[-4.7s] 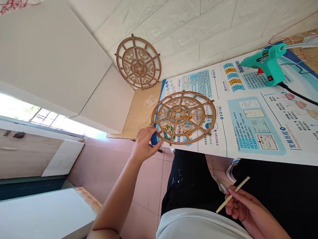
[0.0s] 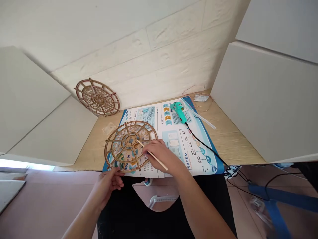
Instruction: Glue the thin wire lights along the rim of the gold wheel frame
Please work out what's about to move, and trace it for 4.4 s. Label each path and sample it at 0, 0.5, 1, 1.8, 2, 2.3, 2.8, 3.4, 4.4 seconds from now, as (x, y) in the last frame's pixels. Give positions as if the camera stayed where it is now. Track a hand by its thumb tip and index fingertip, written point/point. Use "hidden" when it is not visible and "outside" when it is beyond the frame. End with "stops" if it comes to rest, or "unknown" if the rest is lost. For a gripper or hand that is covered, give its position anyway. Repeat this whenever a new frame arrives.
gold wheel frame with wire lights: (130, 142) (137, 132) (131, 133) (126, 119) stops
thin wooden stick: (153, 155) (154, 147) (157, 150) (134, 120) (136, 122) (133, 118) (140, 117) (135, 116) (135, 119)
left hand: (120, 164)/(123, 169) (127, 154)/(125, 156) (142, 153)/(141, 147) (133, 138)/(134, 136) (131, 138)/(132, 138) (131, 136)/(132, 137) (131, 136)/(132, 139) (131, 136)/(131, 139) (131, 137)/(134, 141)
right hand: (144, 155)/(143, 155) (151, 146)/(143, 142) (143, 149)/(146, 143) (130, 117)/(129, 117) (134, 120)/(130, 120) (131, 121)/(127, 121) (133, 127)/(131, 125) (133, 122)/(131, 124) (130, 128)/(132, 134)

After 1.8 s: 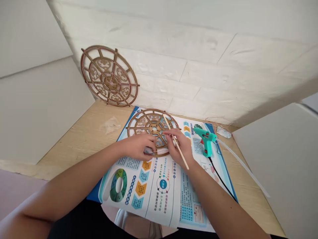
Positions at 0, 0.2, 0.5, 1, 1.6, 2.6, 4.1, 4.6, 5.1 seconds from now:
thin wooden stick: (175, 141) (174, 142) (184, 142) (187, 141) (180, 136) (177, 140) (183, 126) (184, 129) (183, 130)
right hand: (169, 133)/(166, 131) (168, 137)/(164, 135) (169, 140)/(162, 136) (162, 143)/(162, 141) (168, 139)/(163, 141) (161, 145)/(161, 153) (172, 135)/(172, 143) (172, 136)/(171, 145) (177, 127)/(177, 131)

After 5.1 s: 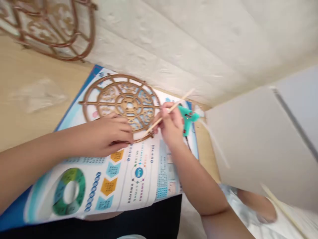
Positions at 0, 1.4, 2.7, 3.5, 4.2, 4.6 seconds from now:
gold wheel frame with wire lights: (128, 105) (136, 110) (128, 107) stops
thin wooden stick: (170, 110) (176, 116) (176, 104) stops
left hand: (129, 142)/(131, 147) (135, 140)/(135, 145) (128, 143)/(141, 146) (127, 143)/(140, 147) (127, 144)/(137, 149) (127, 144)/(137, 150)
right hand: (163, 107)/(161, 111) (157, 123)/(158, 119) (156, 115)/(156, 114) (157, 115)/(157, 114) (153, 117)/(155, 118) (153, 117)/(155, 117)

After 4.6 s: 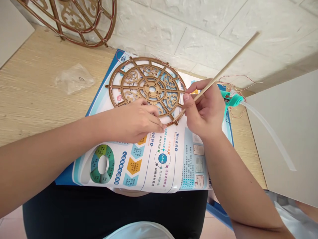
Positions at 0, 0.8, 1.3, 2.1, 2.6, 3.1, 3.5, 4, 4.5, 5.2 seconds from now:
gold wheel frame with wire lights: (152, 89) (152, 89) (152, 89) (151, 89) (151, 90) (148, 90) (147, 91) (147, 92) stops
thin wooden stick: (217, 77) (214, 82) (215, 89) (222, 96) (213, 106) (207, 106) (201, 95) (198, 87) (196, 91) (194, 91)
left hand: (151, 128)/(161, 135) (149, 127)/(158, 136) (148, 127)/(155, 135) (154, 123)/(154, 130) (152, 124)/(152, 128) (149, 125)/(149, 130) (150, 126)/(150, 132) (150, 128)/(147, 134) (149, 127)/(148, 133) (152, 125)/(148, 130)
right hand: (183, 96)/(185, 95) (176, 103)/(186, 109) (175, 107)/(184, 116) (168, 115)/(178, 122) (161, 120)/(170, 123) (155, 123)/(165, 125) (153, 121)/(161, 123) (152, 125)/(154, 126) (149, 124)/(153, 125) (148, 126)/(153, 126)

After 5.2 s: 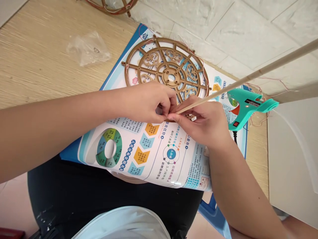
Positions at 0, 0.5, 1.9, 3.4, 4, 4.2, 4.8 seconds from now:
gold wheel frame with wire lights: (171, 78) (173, 78) (171, 78) (178, 74) (176, 75) (175, 76) (174, 74)
thin wooden stick: (241, 82) (247, 93) (243, 87) (236, 50) (219, 47) (217, 51) (230, 44)
left hand: (168, 117)/(163, 121) (167, 117)/(163, 121) (170, 117)/(163, 122) (192, 106)/(183, 107) (189, 105)/(182, 103) (189, 106)/(183, 102) (188, 105)/(179, 103)
right hand: (167, 117)/(172, 118) (172, 118)/(171, 119) (169, 117)/(169, 119) (179, 114)/(173, 119) (179, 114)/(174, 121) (178, 116)/(171, 119) (176, 119)/(169, 121)

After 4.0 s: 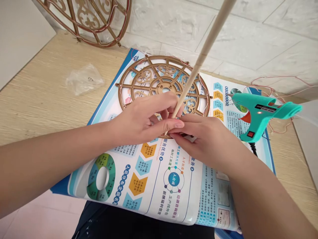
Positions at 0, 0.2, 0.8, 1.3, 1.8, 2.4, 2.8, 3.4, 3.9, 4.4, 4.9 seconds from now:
gold wheel frame with wire lights: (165, 91) (165, 93) (162, 91) (162, 91) (162, 91) (161, 93) (159, 93) (159, 93) (162, 93) (165, 93) (165, 91)
thin wooden stick: (200, 62) (198, 65) (211, 56) (213, 55) (217, 57) (199, 66) (189, 77) (182, 82) (187, 76) (179, 69) (178, 75)
left hand: (181, 124)/(173, 122) (181, 125)/(174, 121) (179, 124)/(169, 122) (179, 122)/(168, 121) (179, 125)/(167, 124) (179, 124)/(170, 124) (178, 125)/(172, 124) (177, 122)/(171, 121) (176, 121)/(170, 122) (179, 117)/(169, 121) (174, 117)/(170, 122)
right hand: (175, 131)/(170, 139) (173, 133)/(167, 138) (171, 138)/(164, 141) (169, 137)/(161, 141) (171, 136)/(161, 137) (171, 137)/(161, 141) (170, 138)/(162, 141) (170, 136)/(163, 143) (171, 137)/(164, 141) (174, 135)/(169, 143) (172, 135)/(169, 144)

